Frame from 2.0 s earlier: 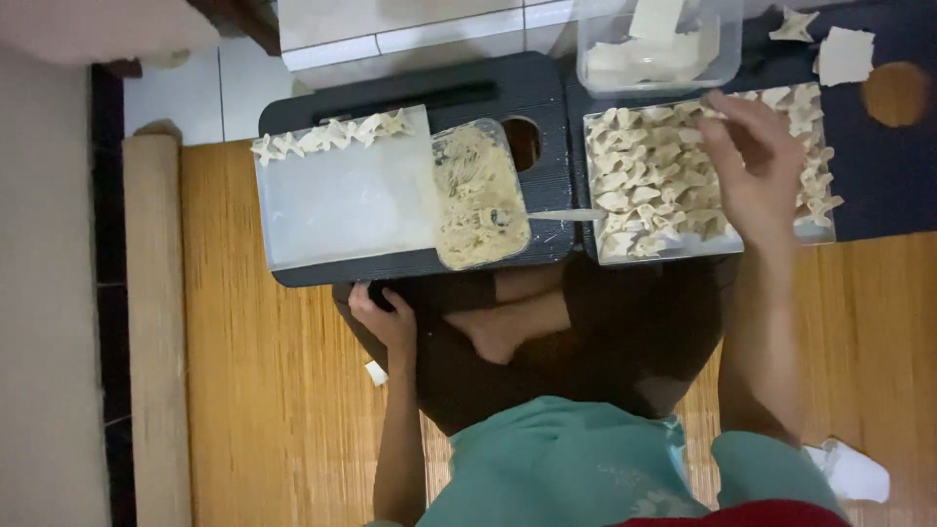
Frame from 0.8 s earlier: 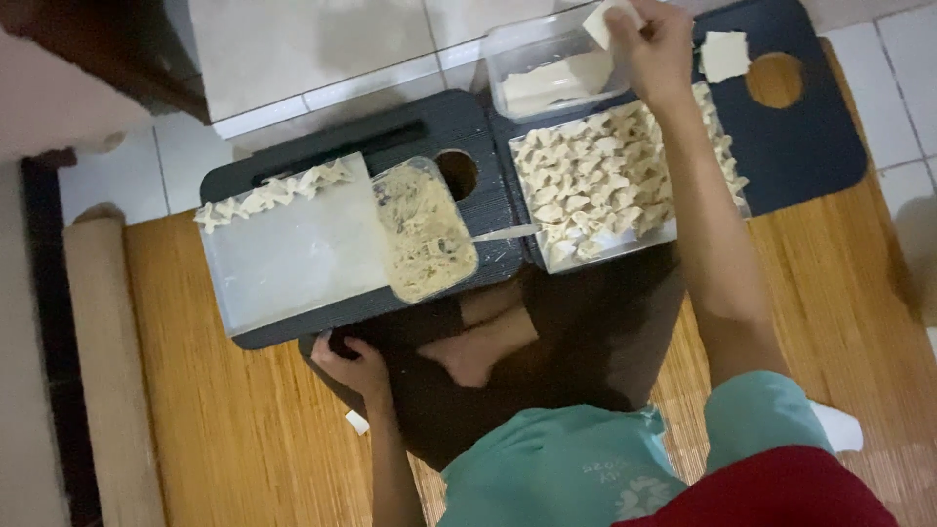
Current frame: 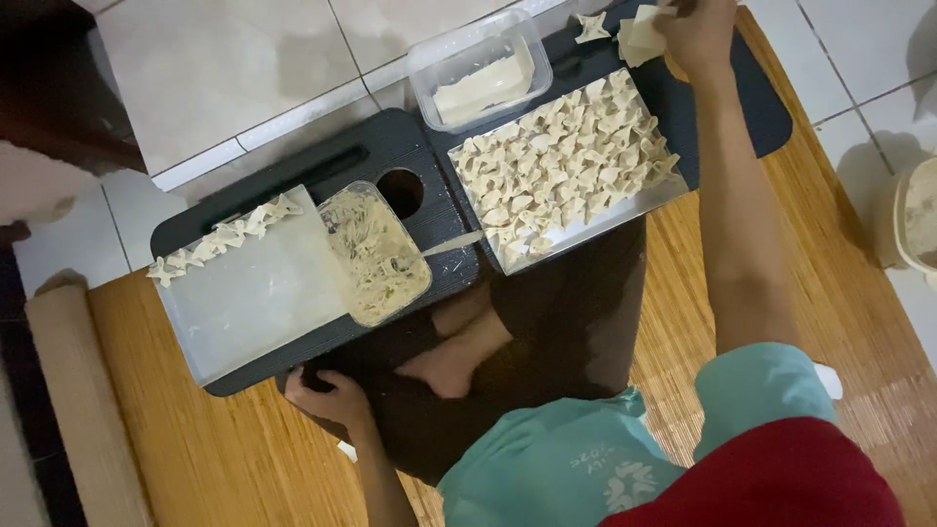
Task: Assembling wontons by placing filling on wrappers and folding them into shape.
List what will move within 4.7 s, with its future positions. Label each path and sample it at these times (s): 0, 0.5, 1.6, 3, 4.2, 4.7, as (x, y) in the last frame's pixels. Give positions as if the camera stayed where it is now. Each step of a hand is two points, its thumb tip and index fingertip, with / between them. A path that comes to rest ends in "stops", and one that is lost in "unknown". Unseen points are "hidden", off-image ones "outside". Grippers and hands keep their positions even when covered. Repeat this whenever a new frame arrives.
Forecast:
clear plastic lid: (479, 69) (479, 69) (476, 63) (478, 49) hidden (742, 94)
left hand: (321, 376)/(305, 370) (321, 376)/(305, 371) (315, 383)/(294, 378) (431, 145)/(411, 94) (436, 87)/(436, 66) (446, 97)/(445, 79)
right hand: (659, 18)/outside (612, 2)/outside (430, 136)/(408, 71) (424, 93)/(414, 61) unknown

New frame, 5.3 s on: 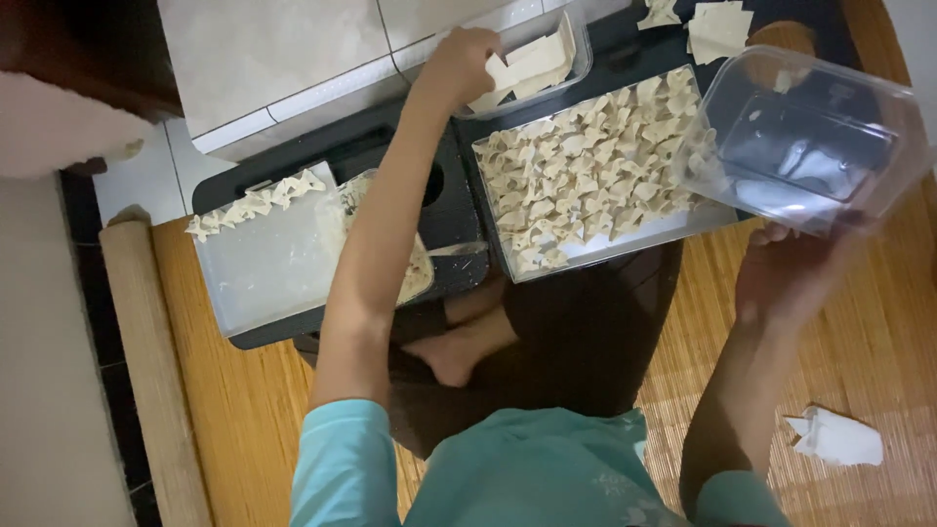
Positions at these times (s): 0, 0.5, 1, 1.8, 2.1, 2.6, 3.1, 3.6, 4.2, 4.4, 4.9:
clear plastic lid: (802, 142) (774, 115) (525, 53) (517, 74) (505, 81) (504, 80) (493, 91) (499, 84) (490, 87) (490, 87) (506, 79)
stack of wonton wrappers: (495, 79) (377, 76) (434, 352) (472, 363) (471, 360) (469, 360) (474, 359) (475, 358) (474, 362) (475, 361) (477, 354)
left hand: (481, 80)/(496, 57) (375, 86)/(375, 23) (423, 351)/(428, 306) (476, 363)/(485, 321) (477, 359)/(485, 319) (474, 359)/(482, 319) (479, 358)/(487, 320) stops
right hand: (865, 221)/(831, 170) (810, 186)/(845, 138) (508, 93)/(485, 56) (513, 149)/(472, 47) (503, 133)/(466, 60) (490, 137)/(457, 47) (477, 146)/(436, 66) (487, 148)/(451, 71) (472, 141)/(450, 54) (469, 146)/(446, 60) (429, 124)/(423, 39)

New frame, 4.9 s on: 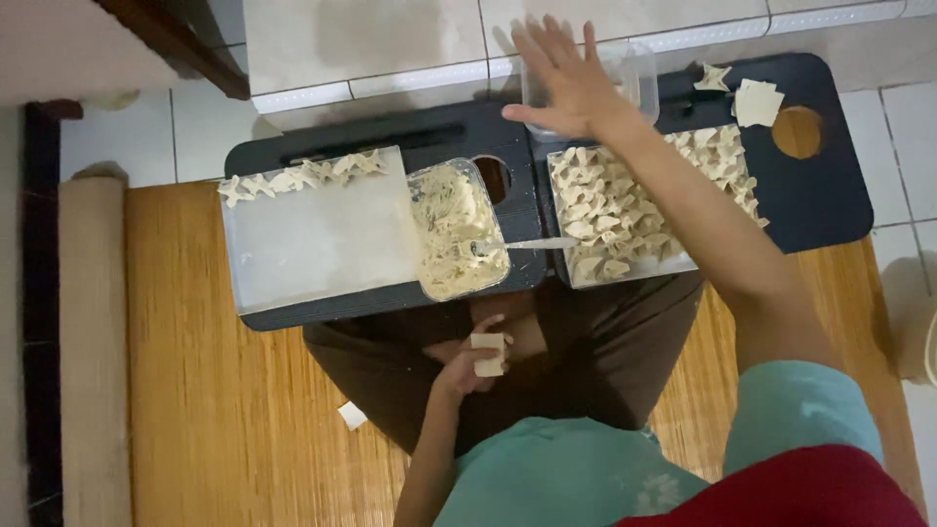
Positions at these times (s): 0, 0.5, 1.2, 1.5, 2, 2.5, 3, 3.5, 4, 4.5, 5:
clear plastic lid: (591, 86) (589, 77) (587, 82) (584, 81) (581, 86) (590, 86) (587, 93) (597, 104) stops
stack of wonton wrappers: (488, 354) (486, 352) (487, 350) (489, 352) (488, 351) (488, 351) (490, 351) (517, 356) (521, 363) stops
left hand: (496, 355)/(500, 317) (495, 352)/(499, 314) (496, 351)/(499, 313) (497, 350)/(499, 314) (496, 350)/(500, 313) (496, 352)/(501, 314) (498, 353)/(501, 313) (493, 321)/(509, 302) (499, 328)/(506, 303) (510, 333)/(502, 300) (500, 338)/(515, 304)
right hand: (507, 113)/(517, 33) (504, 121)/(513, 37) (589, 89)/(617, 27) (590, 91)/(620, 25) (590, 98)/(615, 32) (641, 42)/(651, 51) (642, 44)/(649, 54) (544, 401)/(549, 350) (517, 389)/(528, 360) (523, 382)/(518, 356) (525, 389)/(516, 365)

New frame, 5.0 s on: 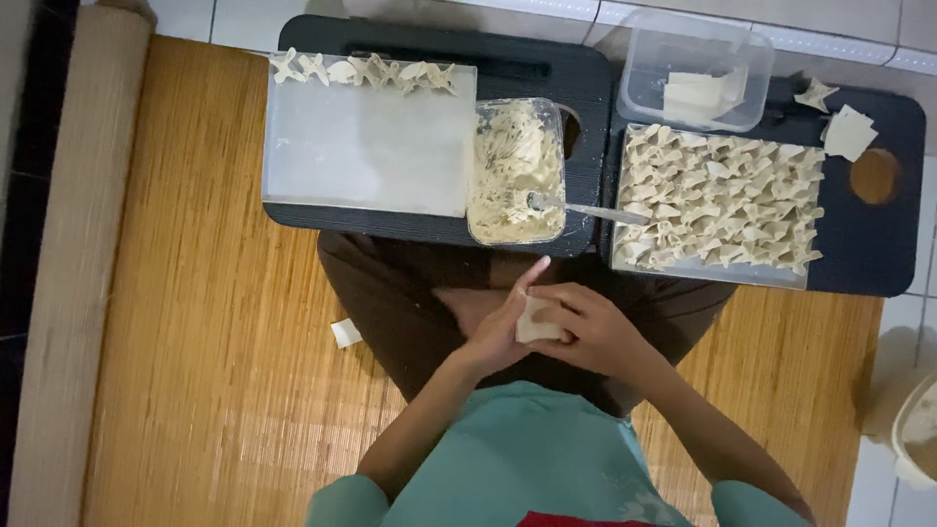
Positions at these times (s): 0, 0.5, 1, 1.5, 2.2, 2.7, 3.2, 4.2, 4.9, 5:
stack of wonton wrappers: (539, 319) (548, 324) (704, 57) (686, 56) (683, 60) (691, 58) (692, 56) stops
square wonton wrapper: hidden hidden hidden hidden hidden hidden (685, 58) (498, 309) (488, 302) (479, 300)
left hand: (519, 288)/(541, 260) (521, 293)/(545, 265) (461, 292)/(507, 287) (445, 276)/(484, 268) (452, 284)/(486, 270) (452, 285)/(486, 269) (454, 286)/(486, 269) (500, 315)/(498, 312) (493, 306)/(487, 292) (482, 300)/(477, 287)
right hand: (533, 342)/(533, 315) (547, 318)/(543, 307) (722, 61)/(751, 38) (667, 81)/(696, 62) (671, 81)/(693, 70) (688, 74)/(708, 47) (708, 64)/(711, 60) (511, 304)/(510, 298) (540, 269)/(541, 256) (571, 233)/(577, 216)

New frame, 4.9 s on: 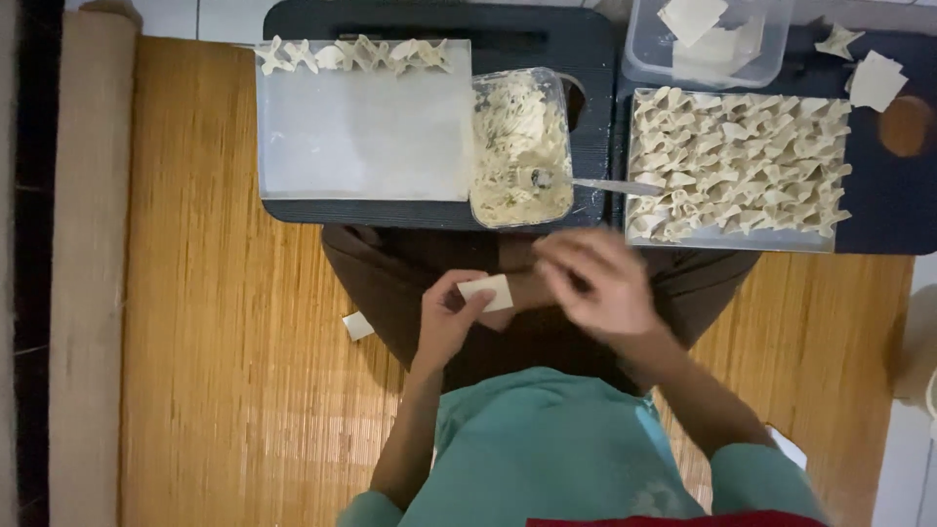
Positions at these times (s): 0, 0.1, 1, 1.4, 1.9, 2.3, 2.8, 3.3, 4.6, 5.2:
square wonton wrapper: (486, 293) (477, 291) (464, 286) (487, 268) (493, 268) (496, 270) (478, 275) (469, 211) (444, 207) (430, 237)
metal fork: (587, 183) (587, 183) (570, 139) (571, 147) (567, 156) (566, 160) (571, 145) (562, 204) (620, 187) (582, 145)
left hand: (491, 297)/(484, 282) (480, 291)/(474, 278) (472, 283)/(460, 257) (495, 273)/(479, 230) (500, 279)/(483, 226) (501, 276)/(483, 224) (476, 280)/(460, 229) (454, 217)/(433, 158) (420, 201)/(409, 157) (425, 238)/(398, 191)
right hand: (538, 260)/(538, 247) (568, 221)/(574, 203) (621, 147)/(604, 149) (609, 148)/(603, 156) (608, 153)/(589, 151) (599, 154)/(576, 159) (606, 144)/(583, 144) (591, 213)/(572, 207) (645, 198)/(630, 193) (604, 147)/(608, 148)

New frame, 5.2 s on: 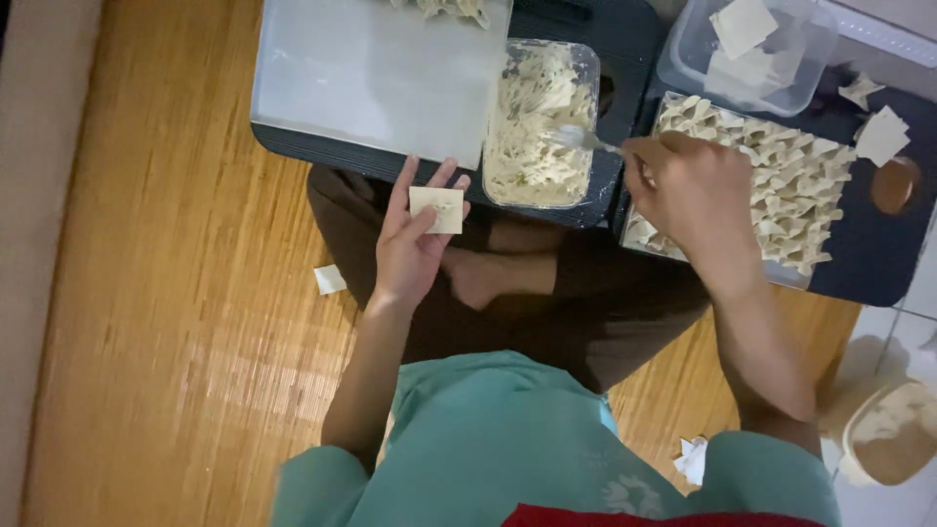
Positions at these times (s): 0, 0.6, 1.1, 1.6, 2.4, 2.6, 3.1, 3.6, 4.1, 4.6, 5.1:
square wonton wrapper: (436, 211) (451, 210) (464, 209) stops
metal fork: (612, 149) (597, 149) (590, 150) (611, 146) (590, 152) (587, 154) (597, 134) (584, 143) (604, 130) (586, 137) (587, 141)
left hand: (433, 211)/(410, 154) (441, 207)/(438, 155) (444, 193)/(455, 154) (437, 187)/(454, 152) (436, 185)/(456, 152) stops
right hand: (636, 157)/(638, 158) (622, 149)/(615, 149) (616, 155)/(607, 151) (638, 157)/(630, 150) (610, 146)/(610, 147) (602, 154)/(604, 151) (619, 135)/(619, 140) (603, 139)/(600, 136) (621, 135)/(625, 138) (606, 137)/(600, 144) (615, 139)/(609, 138)

